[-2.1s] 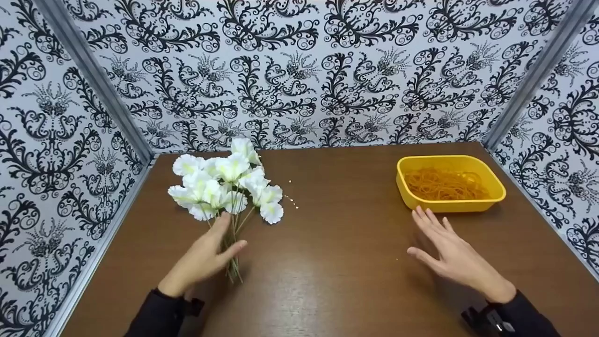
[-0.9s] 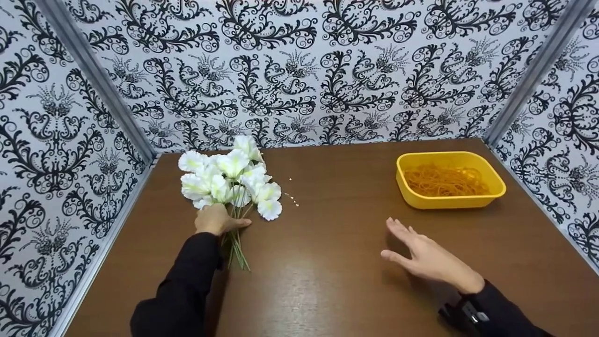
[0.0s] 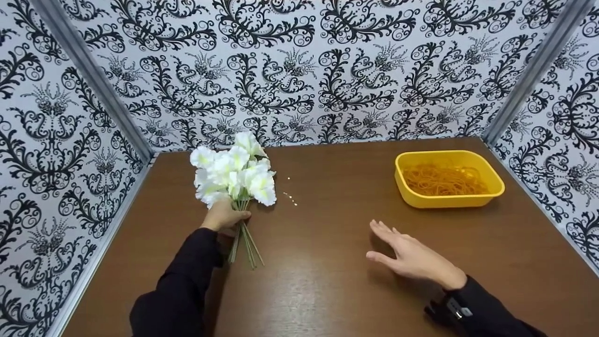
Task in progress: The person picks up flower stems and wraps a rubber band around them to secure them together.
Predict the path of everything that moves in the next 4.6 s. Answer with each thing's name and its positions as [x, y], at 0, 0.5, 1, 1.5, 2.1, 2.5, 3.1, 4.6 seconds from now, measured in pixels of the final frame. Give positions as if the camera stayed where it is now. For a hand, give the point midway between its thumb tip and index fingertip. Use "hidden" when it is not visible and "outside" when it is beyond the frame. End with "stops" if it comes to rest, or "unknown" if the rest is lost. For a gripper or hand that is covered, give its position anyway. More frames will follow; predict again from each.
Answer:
bunch of white flowers with green stems: [236, 183] [249, 180] [269, 172] [277, 170] [268, 187] [262, 191] [259, 187] [246, 184]
left hand: [244, 218] [269, 210] [296, 192] [318, 192] [314, 191] [295, 202] [292, 199] [279, 195]
right hand: [371, 242] [353, 241] [335, 231] [330, 224] [335, 231] [331, 245] [327, 250] [440, 178]

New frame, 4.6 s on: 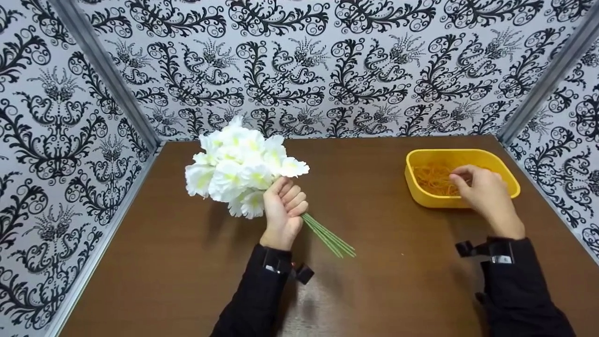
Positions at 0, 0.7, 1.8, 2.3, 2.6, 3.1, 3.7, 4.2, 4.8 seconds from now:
right hand: [454, 178] [448, 188] [463, 170] [472, 155] [472, 158] [464, 166] [482, 163] [478, 165] [445, 181]

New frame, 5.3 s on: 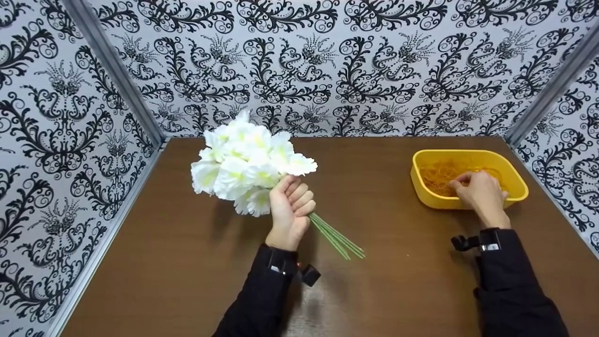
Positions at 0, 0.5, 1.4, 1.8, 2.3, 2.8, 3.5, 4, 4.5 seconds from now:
bunch of white flowers with green stems: [258, 174] [258, 174] [257, 175] [256, 175] [258, 174] [258, 175] [267, 177] stops
orange rubber band: hidden hidden [381, 230] [362, 246] [365, 251] [372, 247] [351, 237] [343, 222] [352, 212]
right hand: [455, 183] [464, 157] [398, 228] [372, 243] [370, 246] [376, 246] [357, 233] [354, 215] [367, 192]

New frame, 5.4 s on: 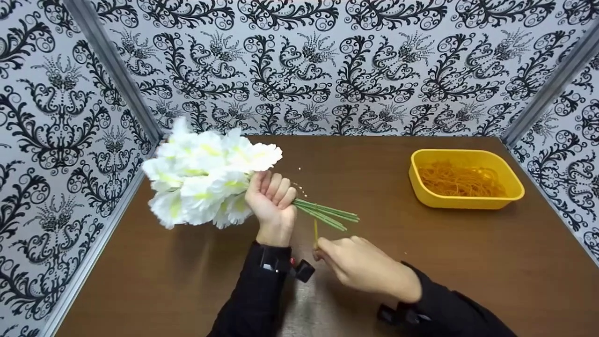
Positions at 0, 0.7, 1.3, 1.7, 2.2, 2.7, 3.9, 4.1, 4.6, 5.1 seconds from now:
bunch of white flowers with green stems: [225, 183] [259, 165] [272, 165] [254, 176] [226, 185] [220, 179] [256, 182] [246, 183] [237, 183] [233, 176]
orange rubber band: [316, 229] [365, 204] [349, 214] [333, 231] [315, 226] [326, 227] [345, 236] [336, 231] [327, 238] [335, 233]
left hand: [267, 183] [298, 184] [303, 187] [286, 185] [263, 184] [266, 184] [295, 192] [287, 190] stops
right hand: [322, 258] [398, 179] [362, 184] [330, 226] [326, 256] [343, 248] [325, 231] [315, 259] [335, 269] [354, 253]

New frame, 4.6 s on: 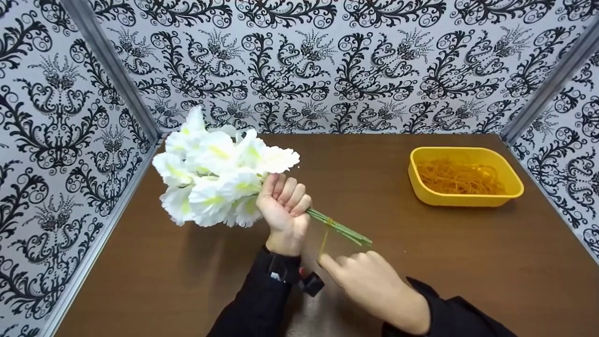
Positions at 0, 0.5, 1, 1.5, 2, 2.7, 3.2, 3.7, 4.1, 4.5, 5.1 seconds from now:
bunch of white flowers with green stems: [235, 182] [231, 175] [254, 170] [221, 185] [211, 179] [217, 179] [217, 179] [243, 176] [263, 178] [254, 180] [255, 172]
orange rubber band: [326, 236] [333, 231] [353, 223] [323, 219] [325, 220] [331, 218] [331, 215] [337, 227] [348, 237] [343, 230] [337, 232]
left hand: [278, 187] [280, 187] [295, 190] [268, 187] [261, 187] [264, 185] [262, 184] [280, 185] [302, 190] [295, 189] [300, 188]
right hand: [333, 268] [352, 251] [368, 200] [323, 245] [351, 240] [365, 223] [376, 225] [358, 230] [348, 233] [341, 236] [344, 248]

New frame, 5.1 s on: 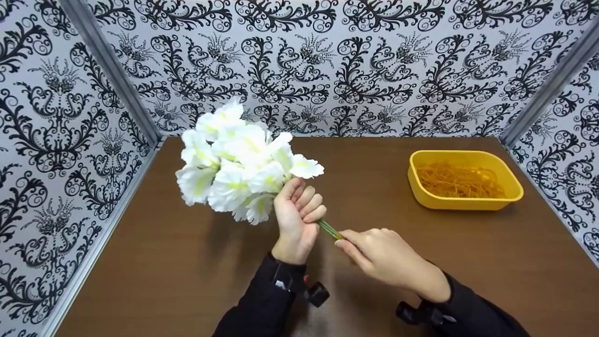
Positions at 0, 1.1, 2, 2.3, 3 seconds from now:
bunch of white flowers with green stems: [255, 176] [294, 146] [334, 148] [335, 172] [332, 185]
left hand: [300, 192] [341, 189] [344, 203] [340, 210] [335, 224]

